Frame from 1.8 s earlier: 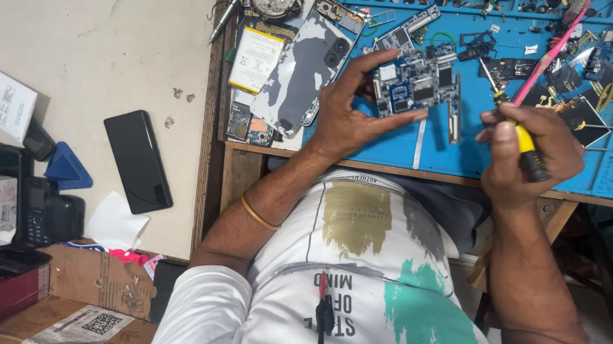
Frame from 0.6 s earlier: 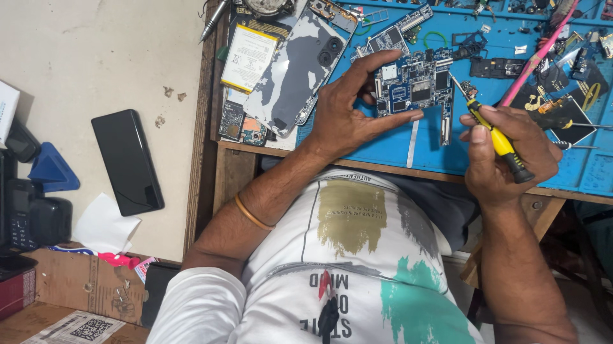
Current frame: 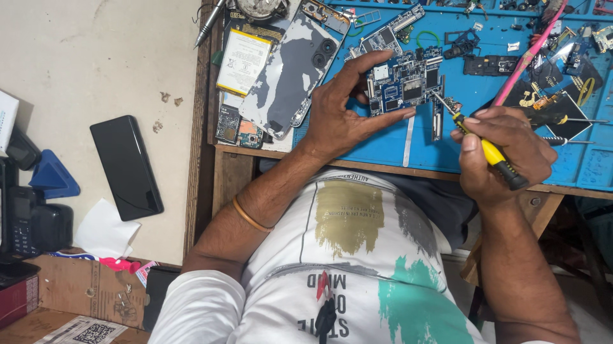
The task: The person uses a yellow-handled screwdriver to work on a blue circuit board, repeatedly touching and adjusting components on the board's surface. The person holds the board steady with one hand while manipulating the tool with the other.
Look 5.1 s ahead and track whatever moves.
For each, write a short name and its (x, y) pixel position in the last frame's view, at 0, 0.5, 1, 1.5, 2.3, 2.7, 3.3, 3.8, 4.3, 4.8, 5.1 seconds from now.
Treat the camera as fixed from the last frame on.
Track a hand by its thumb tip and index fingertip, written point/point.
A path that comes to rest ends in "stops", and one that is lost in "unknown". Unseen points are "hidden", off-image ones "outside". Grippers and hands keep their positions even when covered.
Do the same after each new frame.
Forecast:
blue circuit board: (406, 83) (409, 89) (415, 96) (413, 92) (413, 94) (411, 92) (406, 94) (398, 88) (401, 88) (409, 96) (406, 91)
yellow and black screwdriver: (481, 142) (501, 136) (487, 139) (501, 134) (491, 131) (496, 130) (458, 139) (454, 138) (470, 130) (490, 130) (495, 130)
left hand: (406, 121)/(388, 57) (407, 125)/(395, 66) (410, 127)/(408, 79) (410, 128)/(398, 65) (411, 131)/(400, 66) (409, 124)/(398, 66) (407, 127)/(394, 67) (406, 118)/(388, 65) (405, 119)/(392, 64) (406, 125)/(397, 76) (407, 123)/(395, 64)
right hand: (471, 131)/(471, 120) (492, 122)/(492, 112) (477, 122)/(475, 113) (491, 119)/(490, 110) (481, 114)/(478, 106) (484, 114)/(482, 106) (447, 127)/(448, 119) (445, 130)/(445, 126) (458, 117)/(457, 113) (480, 113)/(475, 108) (485, 113)/(483, 105)

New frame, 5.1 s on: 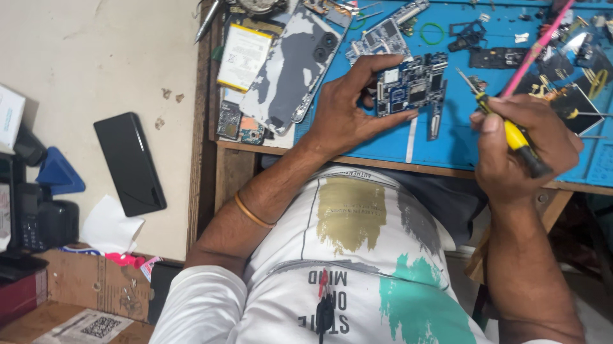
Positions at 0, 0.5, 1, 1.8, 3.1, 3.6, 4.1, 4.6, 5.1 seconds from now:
blue circuit board: (412, 85) (426, 96) (424, 94) (411, 82) (425, 88) (441, 78) stops
yellow and black screwdriver: (504, 126) (445, 142) (444, 145) (453, 150) (472, 127) (489, 122) (498, 122) (495, 119) (492, 119)
left hand: (412, 118)/(401, 57) (415, 132)/(415, 69) (415, 132)/(413, 67) (412, 115)/(396, 58) (416, 128)/(412, 51) (394, 83)/(404, 48) (394, 82)/(407, 48) (391, 81)/(404, 67) (393, 82)/(404, 72)
right hand: (493, 109)/(492, 100) (432, 135)/(436, 122) (433, 136)/(432, 128) (439, 134)/(441, 133) (450, 113)/(450, 122) (467, 105)/(462, 118) (473, 101)/(467, 115) (469, 102)/(465, 116) (466, 103)/(462, 117)

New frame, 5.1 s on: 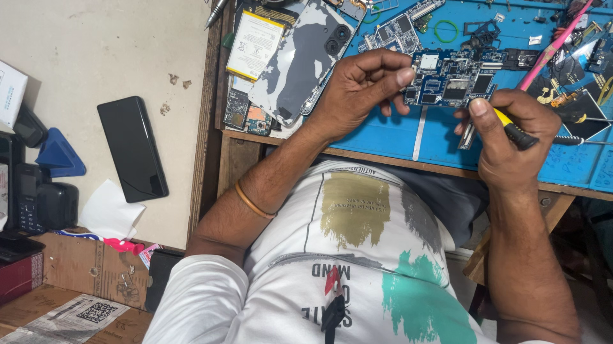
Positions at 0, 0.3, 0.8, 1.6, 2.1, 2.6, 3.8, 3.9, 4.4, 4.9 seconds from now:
blue circuit board: (452, 79) (455, 75) (441, 84) (438, 85) (448, 77) (448, 78) (440, 91) (436, 96) stops
yellow and black screwdriver: (501, 118) (498, 121) (486, 127) (481, 127) (501, 121) (500, 121) (491, 125) (481, 126) (484, 129) (490, 129)
left hand: (404, 78)/(415, 68) (404, 78)/(409, 64) (400, 74)/(399, 71) (397, 76)/(395, 75) (393, 62)/(412, 59) (398, 69)/(412, 59) (404, 91)/(413, 76) (404, 101)/(414, 64) (406, 103)/(419, 58) (406, 96)/(421, 63)
right hand: (476, 102)/(471, 116) (475, 105)/(473, 112) (462, 108)/(467, 119) (457, 109)/(460, 122) (476, 102)/(466, 115) (475, 102)/(465, 117) (464, 110)/(450, 122) (454, 113)/(442, 126) (454, 115)/(444, 132) (457, 114)/(449, 131)

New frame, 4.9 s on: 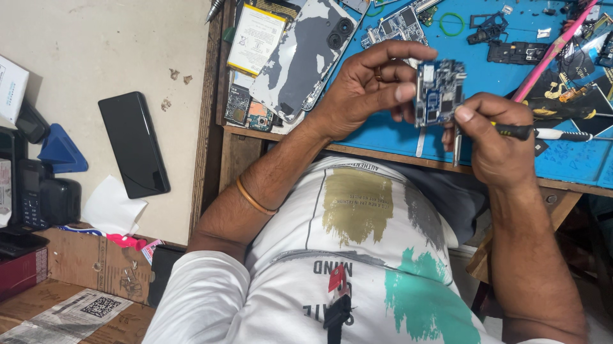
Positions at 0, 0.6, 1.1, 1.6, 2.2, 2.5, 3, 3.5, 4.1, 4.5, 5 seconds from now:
blue circuit board: (441, 92) (455, 77) (455, 77) (451, 77) (449, 82) stops
yellow and black screwdriver: (495, 126) (510, 126) (510, 126) (486, 142) (453, 128) (434, 137) (439, 136) (456, 131) (445, 137) (451, 129) (443, 138)
left hand: (410, 92)/(425, 58) (404, 68)/(419, 46) (408, 75)/(419, 46) (408, 75)/(421, 44) (410, 81)/(423, 54) (407, 76)/(418, 50) stops
right hand: (462, 110)/(453, 128) (485, 99)/(479, 116) (484, 100)/(480, 117) (480, 135)/(489, 114) (439, 119)/(443, 104) (427, 129)/(428, 117) (430, 126)/(429, 116) (446, 121)/(448, 108) (437, 124)/(436, 115) (441, 119)/(440, 107) (434, 129)/(434, 119)

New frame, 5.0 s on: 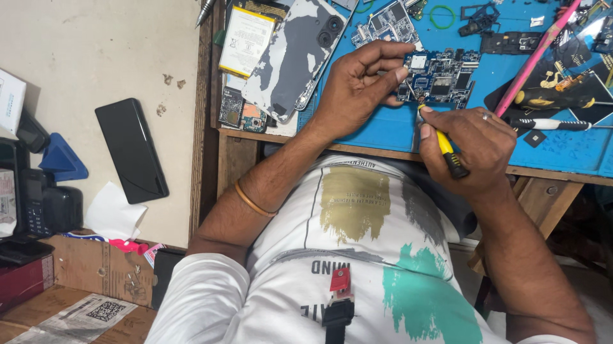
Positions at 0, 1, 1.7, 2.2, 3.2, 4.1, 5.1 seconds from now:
blue circuit board: (438, 77) (443, 72) (438, 67) (430, 52) (428, 56) (439, 34) (428, 44)
yellow and black screwdriver: (438, 134) (453, 130) (428, 133) (437, 135) (486, 128) (504, 85) (491, 90)
left hand: (401, 75)/(410, 49) (401, 71)/(411, 43) (396, 69)/(405, 43) (384, 57)/(391, 30) (385, 62)/(389, 35) outside unknown
right hand: (429, 124)/(428, 114) (443, 117)/(443, 106) (419, 128)/(418, 116) (431, 129)/(430, 116) (477, 112)/(477, 103) (477, 60)/(455, 69) (460, 76)/(437, 80)

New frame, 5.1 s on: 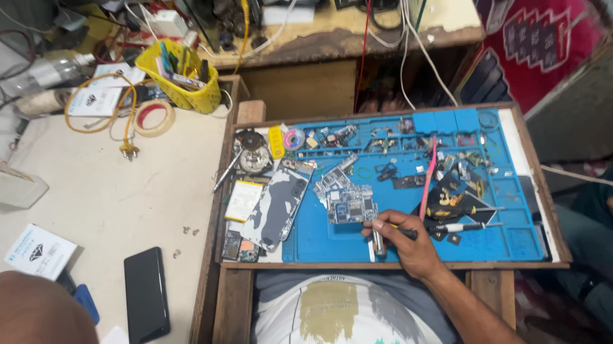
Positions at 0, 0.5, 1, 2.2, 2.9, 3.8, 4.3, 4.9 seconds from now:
blue circuit board: (351, 204) (358, 203) (357, 206) (348, 211) (339, 204) (339, 207) (357, 227) (358, 228)
right hand: (376, 221)/(365, 225) (386, 226)/(376, 229) (386, 228)/(374, 230) (383, 235)/(373, 234) (382, 234)/(377, 228) (380, 232)/(384, 226) (389, 228)/(388, 217) (390, 227)/(389, 222)

